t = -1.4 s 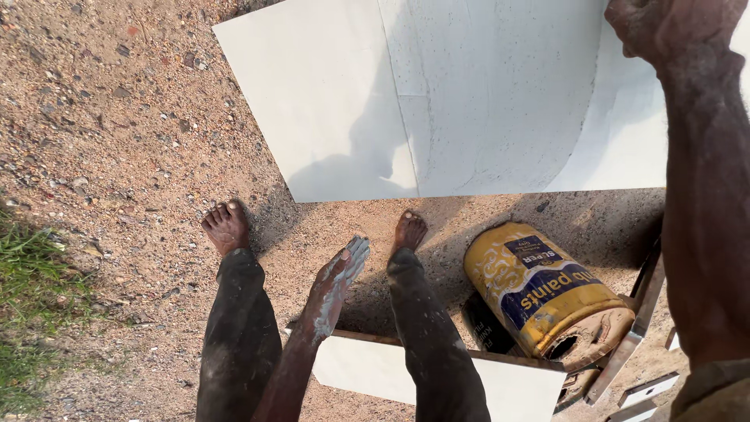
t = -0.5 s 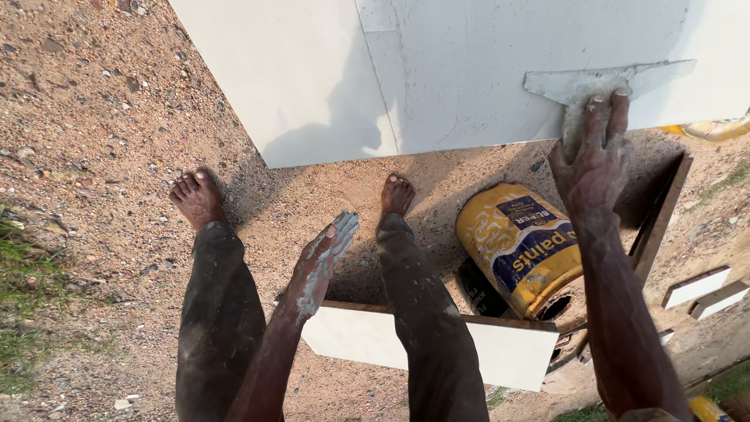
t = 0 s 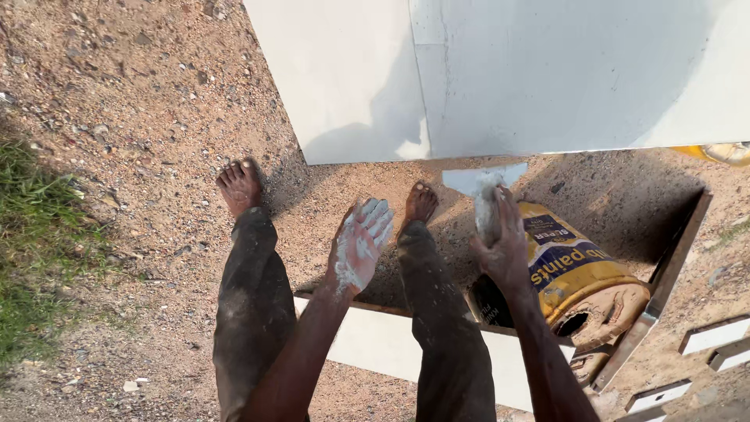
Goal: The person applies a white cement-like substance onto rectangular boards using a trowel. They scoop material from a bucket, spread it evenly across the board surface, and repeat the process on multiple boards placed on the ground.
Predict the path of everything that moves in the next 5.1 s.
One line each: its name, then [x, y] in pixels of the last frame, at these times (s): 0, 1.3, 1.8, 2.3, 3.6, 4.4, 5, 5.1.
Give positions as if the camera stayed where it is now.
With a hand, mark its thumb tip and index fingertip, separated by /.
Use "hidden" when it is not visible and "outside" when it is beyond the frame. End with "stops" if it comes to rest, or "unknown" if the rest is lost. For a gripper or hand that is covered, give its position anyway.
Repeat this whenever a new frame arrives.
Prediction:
wide putty scraper: [485, 191] [242, 17] outside outside [461, 198] [411, 253] [504, 221] [508, 161]
left hand: [353, 214]/[374, 204] [245, 191]/[281, 173] [261, 186]/[295, 173] [246, 188]/[281, 173] [283, 211]/[309, 192] [277, 203]/[341, 156] [287, 207]/[353, 189] [276, 215]/[335, 199]
right hand: [473, 233]/[496, 193] [290, 51]/[265, 3] outside outside [456, 239]/[472, 203] [428, 309]/[422, 249] [526, 245]/[499, 226] [518, 190]/[504, 161]

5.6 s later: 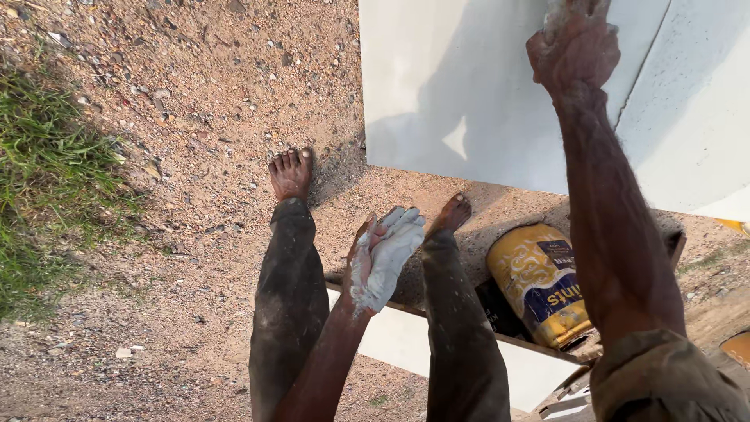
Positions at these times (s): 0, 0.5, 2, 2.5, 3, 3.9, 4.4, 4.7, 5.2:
wide putty scraper: [555, 14] [551, 20] [733, 370] outside outside outside outside outside outside
left hand: [368, 218]/[401, 208] [360, 211]/[397, 203] [594, 261]/[566, 228] [450, 279]/[446, 261] [461, 275]/[459, 259] [461, 265]/[456, 254] [458, 262]/[455, 249] [442, 266]/[441, 253] [461, 258]/[455, 244]
right hand: [546, 41]/outside [542, 40]/[576, 13] outside/[734, 372] outside outside outside outside outside outside

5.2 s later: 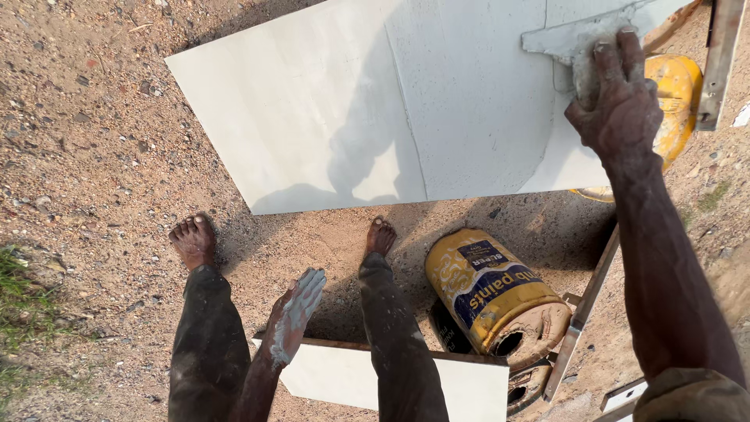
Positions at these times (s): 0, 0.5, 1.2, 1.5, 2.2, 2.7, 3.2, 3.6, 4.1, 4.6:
wide putty scraper: [589, 45] outside [573, 97] [571, 166] [572, 214] [520, 220] [393, 304] [440, 164] [406, 35] [410, 40]
left hand: [292, 284]/[311, 271] [290, 293]/[310, 277] [294, 286]/[312, 272] [313, 296]/[327, 282] [324, 303]/[338, 285] [363, 272]/[377, 259] [347, 242]/[389, 216] [262, 242]/[308, 218] [224, 272]/[260, 257] [216, 271]/[255, 254]
right hand: [578, 105]/[609, 49] [576, 45]/outside [553, 149]/[586, 89] [552, 207]/[581, 164] [546, 244]/[581, 211] [493, 248]/[527, 220] [396, 357]/[407, 306] [431, 209]/[451, 168] [404, 66]/[416, 10] [412, 65]/[425, 24]

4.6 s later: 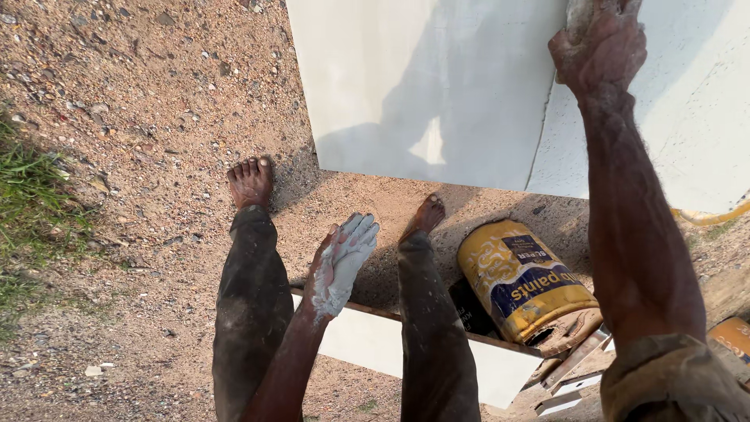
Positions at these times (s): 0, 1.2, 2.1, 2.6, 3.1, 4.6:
wide putty scraper: [578, 16] [581, 276] [610, 121] outside [567, 29] outside
left hand: [331, 230]/[357, 217] [451, 229]/[459, 208] [402, 217]/[450, 201] [325, 220]/[354, 221] [321, 218]/[354, 210] [329, 212]/[351, 222]
right hand: [567, 44]/[606, 2] [606, 308]/[567, 291] [583, 171]/[619, 126] [562, 33]/outside [547, 77]/[578, 25] [670, 34]/outside

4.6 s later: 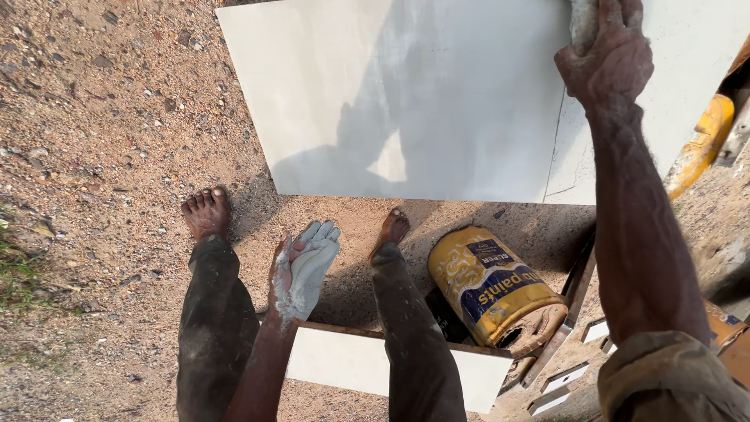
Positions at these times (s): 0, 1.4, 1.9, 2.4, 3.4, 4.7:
wide putty scraper: [584, 21] [560, 259] [591, 323] [634, 267] [684, 17] [607, 250]
left hand: [283, 238]/[306, 246] [393, 252]/[400, 227] [494, 245]/[529, 231] [454, 240]/[511, 197] [319, 270]/[352, 258] [354, 272]/[383, 256]
right hand: [571, 55]/outside [554, 295]/[565, 265] [580, 384]/[597, 338] [620, 314]/[609, 261] [672, 54]/outside [591, 279]/[604, 251]

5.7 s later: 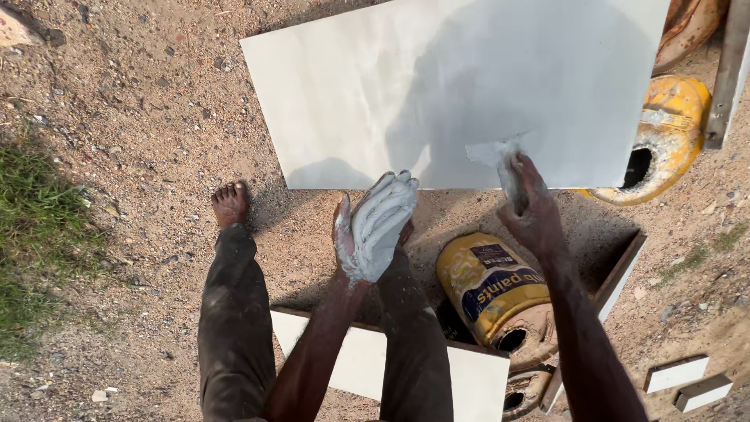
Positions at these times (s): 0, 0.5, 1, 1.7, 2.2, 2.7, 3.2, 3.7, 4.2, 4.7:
wide putty scraper: [505, 162] [403, 19] outside outside outside outside outside outside outside outside
left hand: [340, 197]/[392, 180] [261, 253]/[300, 241] [287, 226]/[334, 208] outside outside outside outside outside outside outside
right hand: [501, 207]/[512, 157] [436, 59]/[425, 14] [700, 57]/[712, 7] outside outside outside outside outside outside outside

